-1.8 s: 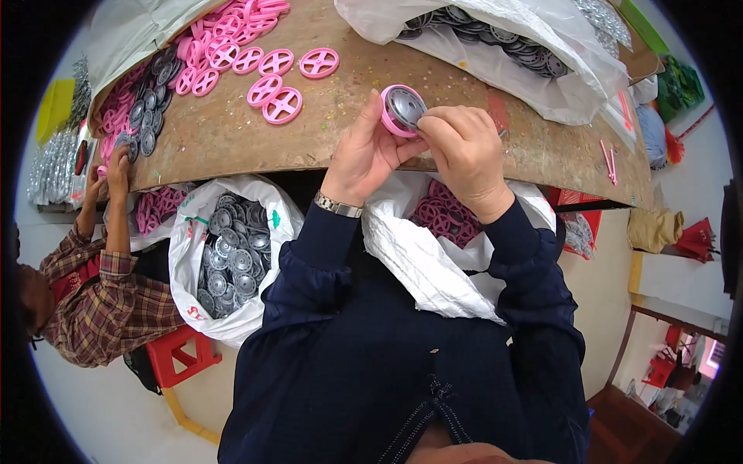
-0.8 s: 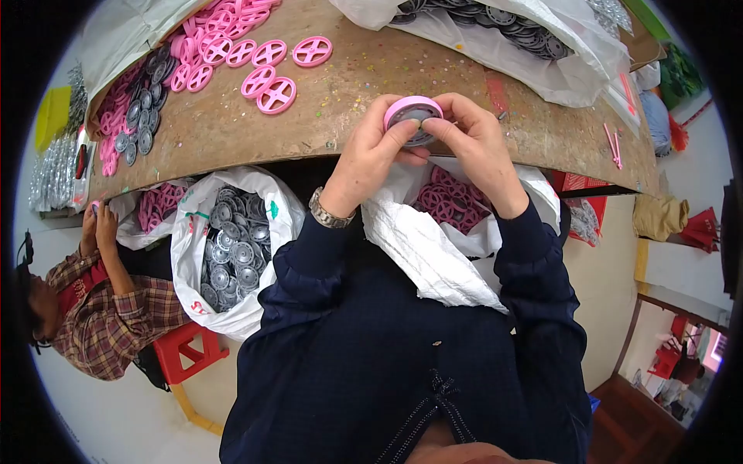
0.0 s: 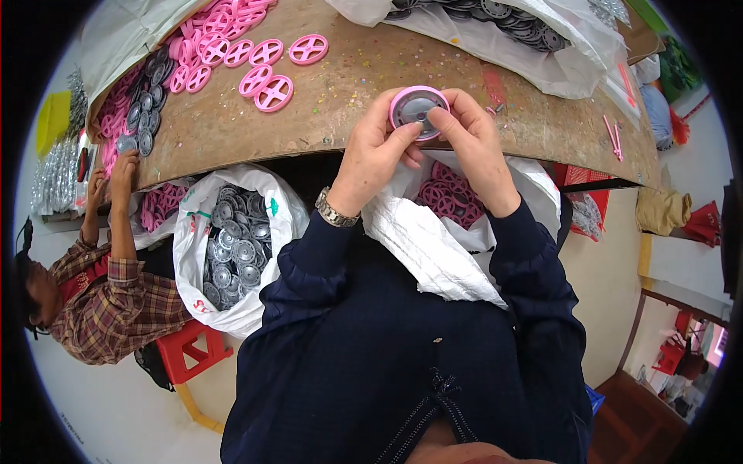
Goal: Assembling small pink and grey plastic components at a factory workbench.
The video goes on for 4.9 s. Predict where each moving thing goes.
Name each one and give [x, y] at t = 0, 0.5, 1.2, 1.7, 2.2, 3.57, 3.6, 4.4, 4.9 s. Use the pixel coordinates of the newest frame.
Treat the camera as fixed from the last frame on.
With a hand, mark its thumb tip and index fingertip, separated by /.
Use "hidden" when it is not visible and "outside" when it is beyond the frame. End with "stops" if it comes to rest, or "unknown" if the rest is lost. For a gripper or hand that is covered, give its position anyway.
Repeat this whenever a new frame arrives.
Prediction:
pink spoked plastic wheel: [419, 113] [425, 116] [468, 201] hidden hidden hidden hidden hidden hidden
grey plastic disc: [418, 115] [423, 118] [468, 205] hidden hidden hidden hidden hidden hidden
pink spoked plastic wheel: [308, 49] [308, 49] [308, 45] [348, 57] [386, 91] [392, 87] [392, 87] [409, 97] [421, 101]
grey plastic disc: hidden hidden hidden hidden hidden [426, 83] [422, 85] [411, 103] [423, 108]
left hand: [415, 126]/[415, 97] [417, 130]/[414, 93] [340, 49]/[313, 31] [362, 68]/[334, 40] [403, 114]/[367, 57] [371, 75]/[396, 68] [368, 73]/[398, 68] [401, 98]/[411, 92] [421, 114]/[418, 96]
right hand: [430, 112]/[426, 108] [429, 119]/[424, 106] [479, 194]/[476, 179] [453, 86]/[446, 79] outside/[418, 0] [448, 81]/[446, 83] [443, 83]/[442, 84] [429, 95]/[429, 81] [433, 100]/[430, 93]

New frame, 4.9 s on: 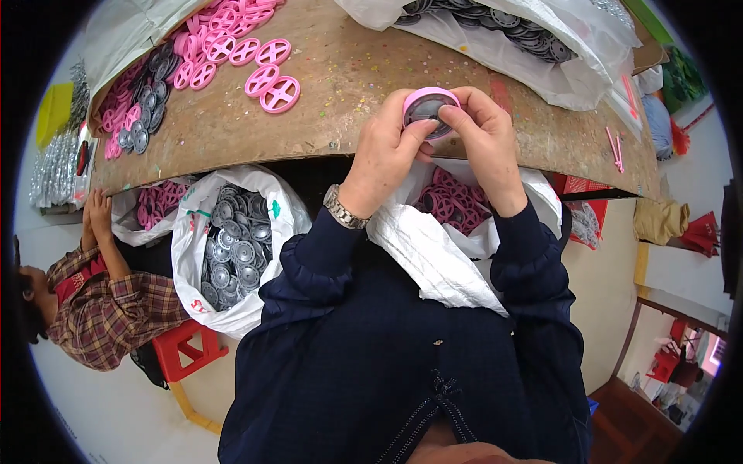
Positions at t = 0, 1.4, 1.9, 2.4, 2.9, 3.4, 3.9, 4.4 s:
pink spoked plastic wheel: [262, 80] [264, 78] [363, 77] [361, 70] [357, 68] [398, 81] [418, 101] [433, 115]
grey plastic disc: hidden hidden hidden hidden [445, 13] [424, 82] [417, 104] [432, 122]
pink spoked plastic wheel: [279, 94] [281, 95] [350, 88] [359, 93] stops
left hand: [429, 123]/[426, 103] [283, 73]/[253, 60] [376, 90]/[341, 51] [378, 85]/[336, 50] [345, 72]/[349, 53] [361, 68]/[404, 67] [390, 86]/[418, 86] [423, 113]/[430, 106]
right hand: [442, 109]/[439, 102] [492, 176]/[491, 163] [461, 48]/[458, 43] [429, 2]/outside [456, 16]/[459, 18] [447, 80]/[447, 83] [440, 99]/[442, 87] [441, 113]/[434, 105]

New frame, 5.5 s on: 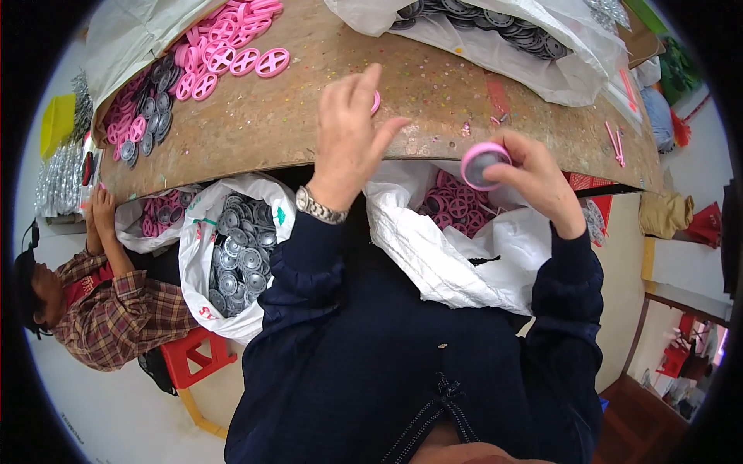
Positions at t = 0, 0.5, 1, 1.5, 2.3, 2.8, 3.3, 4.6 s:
pink spoked plastic wheel: [362, 101] [359, 100] [361, 100] [359, 100] [399, 109] [408, 110] [416, 118] [441, 137]
grey plastic disc: hidden hidden hidden [428, 33] [404, 104] [408, 111] [416, 123] [443, 140]
left hand: [405, 123]/[380, 70] [377, 115]/[349, 70] [380, 120]/[341, 64] [381, 121]/[336, 62] [411, 130]/[380, 62] [400, 111]/[403, 91] [412, 121]/[412, 104] [433, 149]/[428, 113]
right hand: [489, 174]/[487, 156] [468, 90]/[468, 88] [400, 6]/[417, 9] [444, 32]/[443, 36] [421, 100]/[427, 102] [426, 107]/[429, 97] [429, 112]/[424, 103] [451, 143]/[447, 125]

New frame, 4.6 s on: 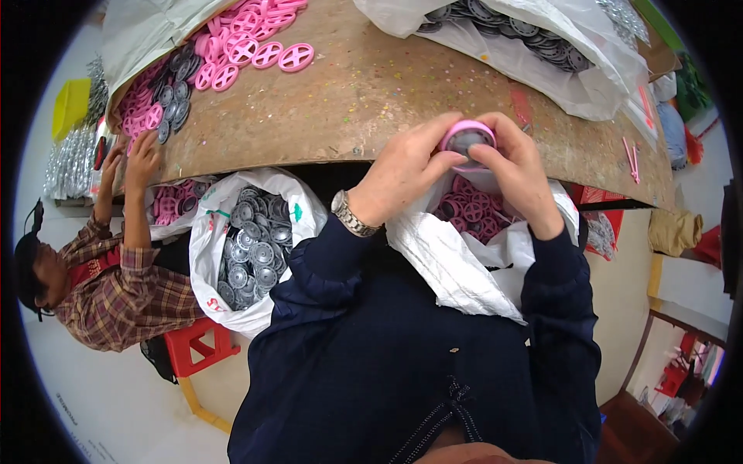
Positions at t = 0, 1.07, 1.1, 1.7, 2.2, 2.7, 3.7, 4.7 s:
pink spoked plastic wheel: [296, 57] [356, 78] [359, 80] [371, 84] [385, 72] [427, 81] [448, 114] [468, 126]
grey plastic disc: hidden hidden hidden hidden [468, 31] [457, 78] [445, 116] [463, 131]
left hand: [458, 155]/[455, 119] [359, 88]/[348, 76] [366, 92]/[354, 77] [386, 101]/[364, 65] [353, 60]/[385, 59] [415, 85]/[411, 66] [437, 115]/[440, 100] [457, 138]/[460, 112]
right hand: [475, 150]/[472, 132] [476, 46]/[474, 40] [472, 38]/[471, 32] [449, 11]/[450, 7] [479, 29]/[481, 30] [477, 79]/[471, 82] [464, 112]/[471, 108] [472, 121]/[469, 116]

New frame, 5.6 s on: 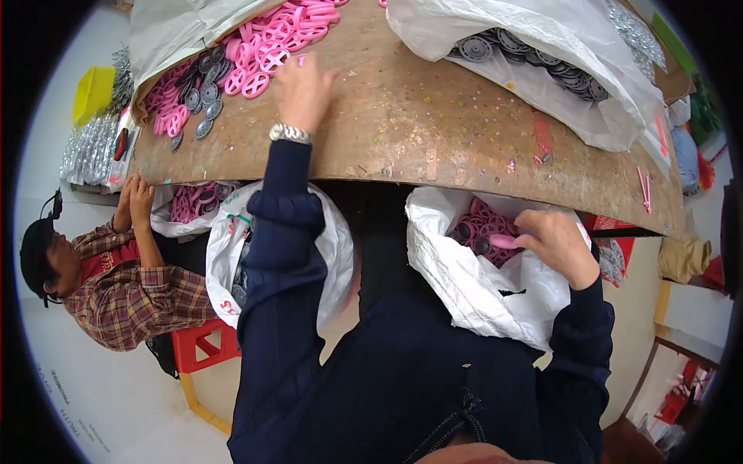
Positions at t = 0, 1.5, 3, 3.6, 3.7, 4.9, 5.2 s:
pink spoked plastic wheel: [298, 64] [346, 69] [467, 151] [473, 143] [476, 144] [484, 169] [493, 178]
grey plastic disc: hidden [486, 54] [464, 130] [478, 140] [475, 143] [478, 169] [490, 179]
left hand: [337, 71]/[319, 57] [331, 69]/[339, 71] [447, 160]/[452, 146] [458, 151]/[457, 125] [459, 150]/[460, 127] [468, 176]/[473, 147] [471, 186]/[484, 145]
right hand: [522, 238]/[525, 223] [497, 62]/[498, 57] [490, 149]/[486, 135] [485, 143]/[482, 118] [484, 145]/[481, 120] [476, 166]/[475, 157] [484, 178]/[484, 170]

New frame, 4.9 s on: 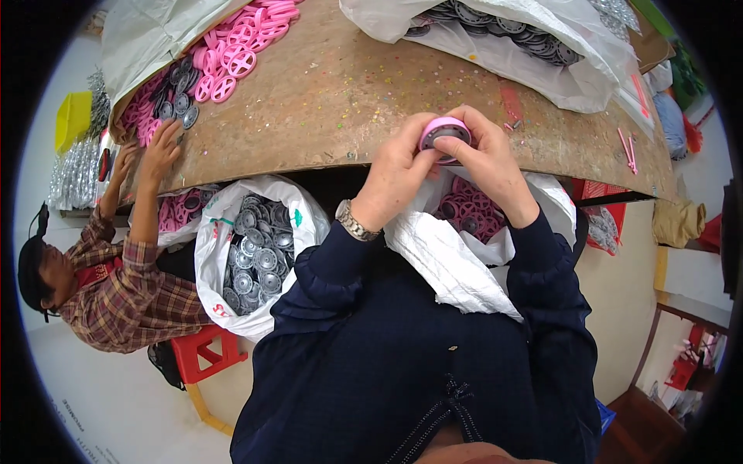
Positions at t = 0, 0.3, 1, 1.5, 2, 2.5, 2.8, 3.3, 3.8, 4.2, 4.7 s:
bunch of pink spoked wheels: hidden hidden [257, 26] [258, 27] [281, 37] [295, 21] [313, 13] [319, 22] [326, 35] [336, 40] [352, 56]
left hand: [436, 151]/[437, 122] [439, 160]/[447, 117] [274, 58]/[248, 43] [269, 34]/[240, 28] [302, 30]/[279, 19] [293, 5]/outside [316, 0]/outside [313, 17]/[296, 6] [332, 47]/[309, 25] [343, 51]/[321, 34] [358, 68]/[344, 53]
right hand: [442, 139]/[441, 130] [450, 149]/[449, 142] [474, 215]/[471, 193] [451, 224]/[446, 207] [447, 224]/[441, 208] [443, 228]/[441, 215] [442, 229]/[442, 217] [445, 229]/[442, 215] [449, 225]/[448, 219] [454, 224]/[451, 219] [455, 227]/[452, 221]

